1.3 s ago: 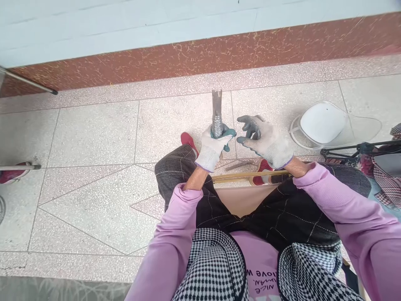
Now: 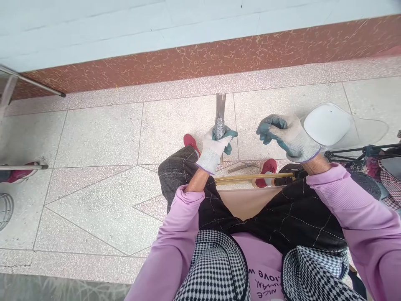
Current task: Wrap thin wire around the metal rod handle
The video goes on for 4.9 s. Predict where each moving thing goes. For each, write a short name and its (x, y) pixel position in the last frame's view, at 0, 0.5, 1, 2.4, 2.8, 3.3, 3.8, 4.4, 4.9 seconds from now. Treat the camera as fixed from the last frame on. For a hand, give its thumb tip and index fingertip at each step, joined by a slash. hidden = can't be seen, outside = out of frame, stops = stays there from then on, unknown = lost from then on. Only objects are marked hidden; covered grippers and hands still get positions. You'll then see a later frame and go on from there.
wire-wrapped metal rod: (219, 128) (202, 127) (223, 129) (227, 131) (230, 133) (222, 131) (216, 130) (209, 128) (226, 132)
left hand: (234, 133)/(227, 131) (222, 127)/(216, 125) (236, 138)/(235, 134) (240, 141)/(239, 139) (243, 145)/(239, 143) (239, 139)/(234, 138) (232, 135)/(228, 134) (228, 131)/(219, 131) (243, 143)/(234, 140)
right hand: (257, 127)/(261, 131) (257, 122)/(265, 132) (259, 122)/(266, 130) (247, 139)/(249, 140) (247, 139)/(247, 139) (248, 142)/(249, 143) (270, 130)/(265, 128) (270, 131)/(266, 130) (248, 139)/(246, 141)

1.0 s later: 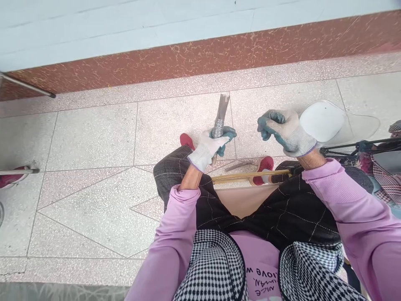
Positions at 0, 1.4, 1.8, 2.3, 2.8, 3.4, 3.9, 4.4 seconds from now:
wire-wrapped metal rod: (218, 128) (222, 130) (226, 132) (218, 129) (211, 129) (203, 126) (221, 131) (226, 133)
thin wire strand: (247, 131) (240, 137) (242, 138) (240, 137) (246, 128) (243, 126) (241, 138) (244, 142)
left hand: (232, 136)/(231, 133) (235, 139)/(235, 137) (239, 143)/(235, 141) (235, 138)/(229, 136) (227, 133)/(223, 132) (223, 129)/(214, 129) (238, 141)/(229, 138) (241, 144)/(233, 149)
right hand: (254, 120)/(261, 128) (242, 137)/(244, 138) (243, 137)/(243, 137) (244, 140)/(245, 141) (266, 127)/(261, 126) (266, 128)/(262, 128) (243, 137)/(242, 139) (244, 137)/(243, 139)

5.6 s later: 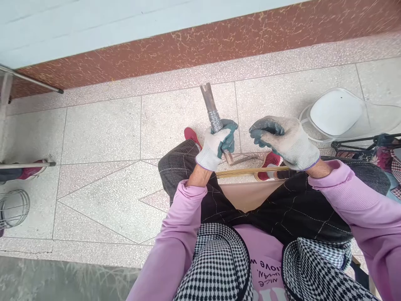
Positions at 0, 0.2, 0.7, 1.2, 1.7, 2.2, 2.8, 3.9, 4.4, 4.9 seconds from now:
wire-wrapped metal rod: (216, 123) (214, 122) (219, 125) (228, 127) (224, 126) (225, 127) (230, 129) (231, 135) (224, 126) (226, 127)
thin wire strand: (244, 130) (244, 130) (242, 133) (247, 134) (248, 132) (246, 135) (248, 139) (251, 138) (244, 132) (246, 135)
left hand: (236, 125)/(228, 127) (232, 126)/(228, 126) (238, 131)/(232, 129) (243, 137)/(242, 131) (240, 137)/(234, 134) (240, 138)/(238, 134) (244, 144)/(238, 140) (248, 142)/(243, 139) (241, 135)/(235, 132) (243, 136)/(237, 133)
right hand: (253, 134)/(250, 134) (254, 136)/(253, 140) (246, 139)/(238, 129) (248, 135)/(250, 138) (262, 121)/(265, 130) (249, 137)/(252, 138) (249, 140)/(249, 141) (248, 136)/(254, 139) (249, 137)/(246, 135) (252, 138)/(250, 140)

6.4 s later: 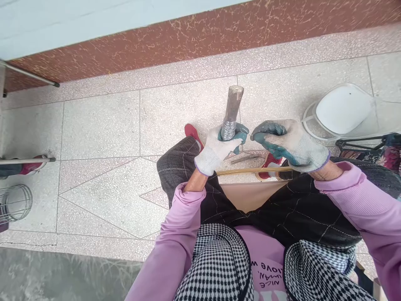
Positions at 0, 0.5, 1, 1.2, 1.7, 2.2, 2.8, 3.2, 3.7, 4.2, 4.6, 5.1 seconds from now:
wire-wrapped metal rod: (229, 128) (232, 127) (229, 125) (227, 125) (230, 126) (232, 127) (217, 122) (218, 123) (201, 133) (191, 137) (217, 156) (190, 128)
thin wire strand: (249, 135) (248, 134) (247, 138) (247, 136) (248, 135) (251, 134) (256, 120) (244, 132) (304, 111) (236, 154) (275, 149) (262, 121)
left hand: (246, 140)/(242, 134) (249, 134)/(242, 133) (245, 135)/(240, 135) (245, 136)/(240, 135) (245, 140)/(242, 133) (245, 139)/(239, 135) (234, 133)/(231, 130) (234, 132)/(231, 131) (222, 136)/(215, 135) (221, 148)/(213, 139) (237, 171)/(226, 160) (213, 131)/(208, 123)
right hand: (253, 138)/(252, 141) (251, 139)/(249, 136) (249, 139)/(249, 140) (250, 140)/(249, 142) (250, 137)/(252, 140) (261, 136)/(260, 137) (273, 110)/(280, 114) unknown

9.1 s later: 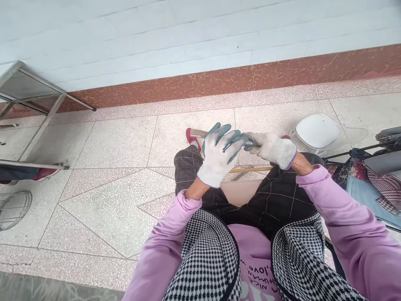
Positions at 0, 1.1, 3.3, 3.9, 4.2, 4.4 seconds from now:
wire-wrapped metal rod: (224, 139) (247, 135) hidden (257, 115) (255, 103) (257, 98)
thin wire strand: (245, 144) (254, 152) (254, 157) (252, 144) stops
left hand: (239, 145)/(246, 139) (245, 158)/(250, 157) (244, 160)/(252, 159) (238, 153)/(244, 146) (245, 145)/(247, 156) (248, 150)/(252, 157)
right hand: (246, 146)/(240, 139) (256, 149)/(253, 142) unknown

